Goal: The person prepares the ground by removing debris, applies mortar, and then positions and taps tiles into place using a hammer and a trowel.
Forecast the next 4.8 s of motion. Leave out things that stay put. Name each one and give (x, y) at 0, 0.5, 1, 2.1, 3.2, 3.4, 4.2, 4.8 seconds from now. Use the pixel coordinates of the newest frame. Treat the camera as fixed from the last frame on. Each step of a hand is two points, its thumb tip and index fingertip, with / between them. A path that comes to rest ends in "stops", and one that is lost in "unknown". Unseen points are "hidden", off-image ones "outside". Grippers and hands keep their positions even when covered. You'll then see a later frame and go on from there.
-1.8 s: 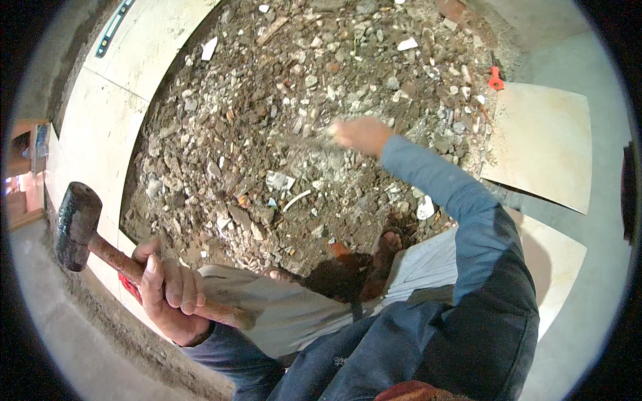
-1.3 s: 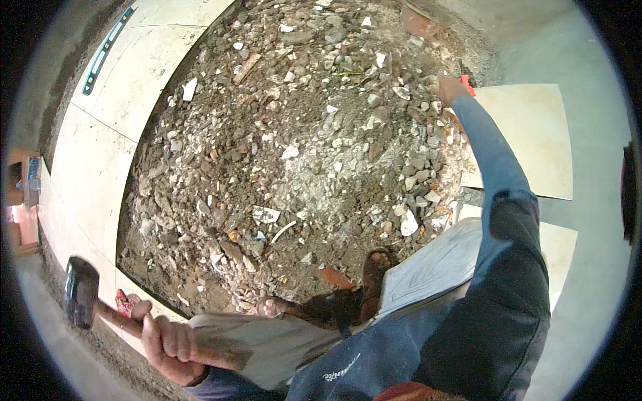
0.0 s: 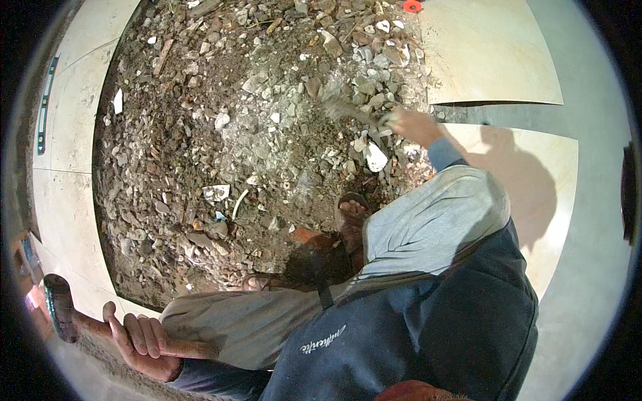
black rubber mallet with wooden handle: (83, 321) (92, 349) (92, 340) (116, 379) outside outside stops
pointed trowel with pale handle: (356, 113) (353, 115) (424, 70) (257, 119) (163, 98) (158, 94) (175, 248) (194, 296)
left hand: (113, 323)/(107, 302) (120, 345)/(108, 320) (114, 336)/(106, 312) (141, 377)/(133, 358) outside outside stops
right hand: (385, 127)/(389, 116) (384, 132)/(391, 122) (436, 104)/(438, 94) (295, 103)/(298, 92) (186, 90)/(183, 86) (183, 100)/(189, 90) (191, 227)/(181, 220) (199, 277)/(194, 259)

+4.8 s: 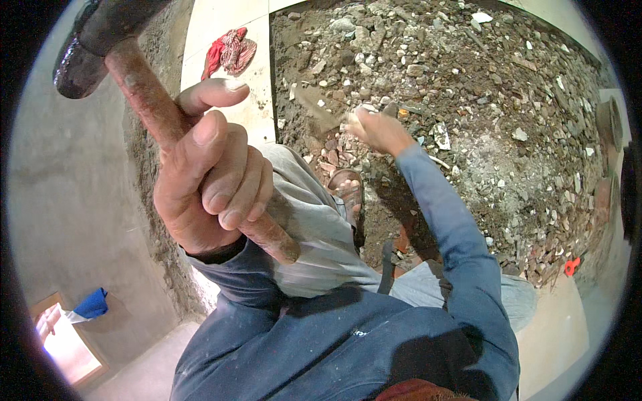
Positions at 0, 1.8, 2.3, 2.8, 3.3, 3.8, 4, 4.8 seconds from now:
black rubber mallet with wooden handle: (135, 80) (194, 19) (206, 21) (187, 23) (183, 31) (120, 86) (140, 107) outside
pointed trowel with pale handle: (323, 114) (337, 19) (335, 17) (353, 34) (362, 54) (480, 68) (461, 81) (453, 100)
left hand: (189, 124)/(228, 76) (242, 82)/(272, 49) (257, 71)/(285, 47) (230, 66)/(259, 38) (223, 72)/(256, 39) (139, 86)/(150, 55) (168, 64)/(171, 63) outside
right hand: (354, 121)/(367, 113) (356, 49)/(363, 42) (356, 39)/(363, 32) (357, 68)/(367, 62) (384, 79)/(390, 69) (464, 97)/(463, 99) (450, 113)/(457, 112) (445, 134)/(456, 129)

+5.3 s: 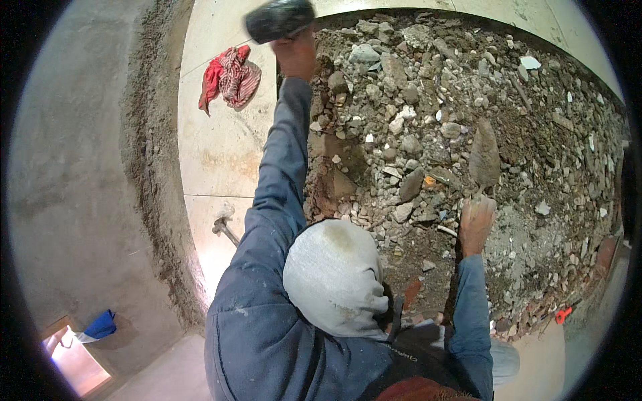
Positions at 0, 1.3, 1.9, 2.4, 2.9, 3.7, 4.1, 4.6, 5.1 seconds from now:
black rubber mallet with wooden handle: (284, 26) (165, 14) (183, 91) (220, 155) (223, 167) stops
pointed trowel with pale handle: (485, 163) (484, 163) (484, 163) (492, 150) (455, 158) (429, 155) stops
steel claw hammer with orange-black grip: (228, 232) (228, 232) (228, 232) (228, 232) (228, 232) (278, 191) (425, 176) (368, 84) (351, 105)
left hand: (296, 20)/(290, 14) outside (220, 76)/(222, 86) (227, 158)/(224, 160) (237, 246)/(233, 253) (313, 219)/(311, 215) (270, 141)/(261, 131) (265, 144)/(256, 131) (266, 145)/(256, 131)
right hand: (468, 204)/(481, 199) (469, 203)/(481, 197) (473, 198)/(482, 195) (492, 179)/(497, 166) (464, 186)/(476, 180) (345, 231)/(345, 220) (432, 172)/(434, 168) (388, 92)/(400, 89) (368, 119)/(378, 112)

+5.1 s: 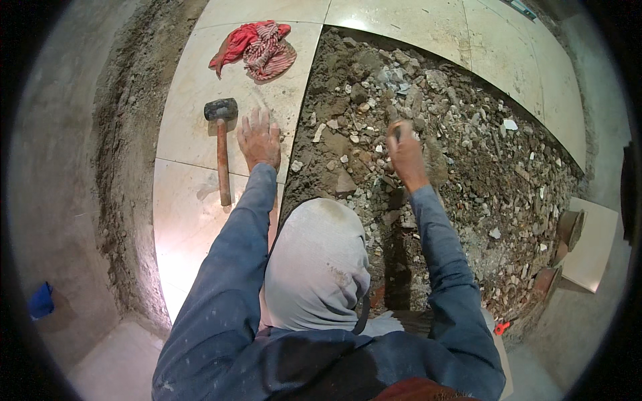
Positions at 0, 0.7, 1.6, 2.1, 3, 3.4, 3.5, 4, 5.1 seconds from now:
pointed trowel with pale handle: (435, 160) (435, 160) (435, 160) (435, 160) (435, 160) (435, 160) (435, 160) (435, 160) (425, 170)
steel claw hammer with orange-black grip: (395, 118) (397, 94) (394, 39) (496, 97) (442, 102) (440, 155) (391, 204) (485, 183) (302, 129)
left hand: (273, 127)/(266, 110) (278, 129)/(265, 112) (273, 128)/(265, 111) (272, 127)/(263, 110) (272, 124)/(262, 108) (269, 124)/(261, 108) (269, 124)/(262, 108) (265, 121)/(257, 106) (410, 131)/(411, 69)
right hand: (391, 133)/(400, 130) (384, 110)/(392, 109) (376, 77)/(382, 83) (457, 125)/(456, 126) (430, 113)/(434, 118) (416, 180)/(421, 177) (392, 209)/(403, 203) (443, 194)/(445, 194) (437, 215)/(446, 208)

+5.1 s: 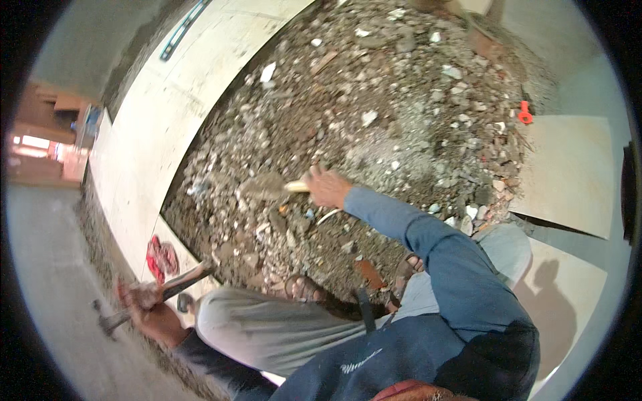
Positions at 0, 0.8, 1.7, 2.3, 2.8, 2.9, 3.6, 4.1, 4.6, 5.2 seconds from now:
pointed trowel with pale handle: (273, 186) (369, 120) (464, 110) (512, 133) (516, 205) (516, 199) (451, 205) (466, 221) (463, 161) (394, 129)
steel claw hammer with orange-black grip: (150, 300) (202, 231) (206, 223) (202, 226) (205, 223) (209, 217) (216, 214) (210, 221) (223, 224) (237, 219)
left hand: (127, 290)/(119, 273) (219, 215)/(225, 204) (221, 212)/(226, 201) (216, 216)/(222, 205) (221, 214)/(229, 202) (223, 206)/(231, 195) (230, 204)/(238, 193) (225, 211)/(231, 200) (242, 215)/(250, 202) (235, 191)/(249, 178)
right hand: (314, 190)/(313, 178) (400, 136)/(396, 127) (483, 134)/(489, 132) (515, 153)/(522, 160) (493, 235)/(502, 222) (489, 218)/(499, 208) (445, 241)/(450, 233) (456, 252)/(463, 247) (469, 188)/(475, 183) (407, 144)/(407, 142)

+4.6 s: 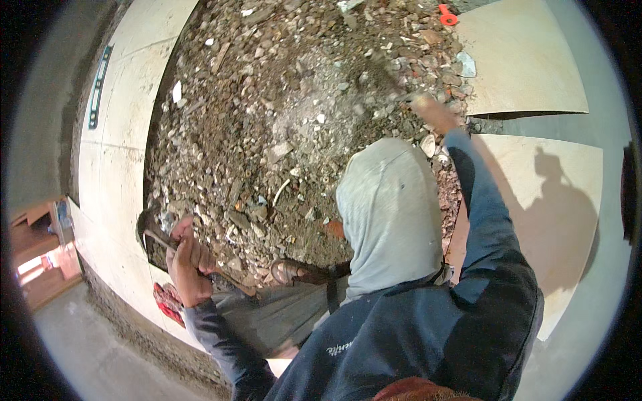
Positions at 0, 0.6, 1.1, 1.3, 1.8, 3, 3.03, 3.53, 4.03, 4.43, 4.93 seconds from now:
pointed trowel with pale handle: (391, 85) (306, 86) (278, 185) (276, 149) (391, 13) (547, 188) (549, 179) (498, 15) outside outside outside
steel claw hammer with orange-black grip: (176, 248) (180, 238) (166, 255) (165, 250) (169, 231) (145, 259) (150, 260) (151, 128) (177, 41) outside outside
left hand: (185, 233)/(189, 218) (166, 216)/(176, 199) (147, 230)/(154, 209) (148, 230)/(155, 208) (157, 214)/(172, 200) (162, 304)/(167, 292) (167, 305)/(172, 295) (242, 329)/(255, 339) (185, 29)/(185, 43) outside outside
right hand: (408, 109)/(414, 101) (323, 93)/(325, 92) (322, 171)/(310, 165) (324, 127)/(304, 123) (407, 21)/(413, 18) (568, 230)/(564, 216) (571, 218)/(566, 205) (553, 39)/(561, 53) outside outside outside

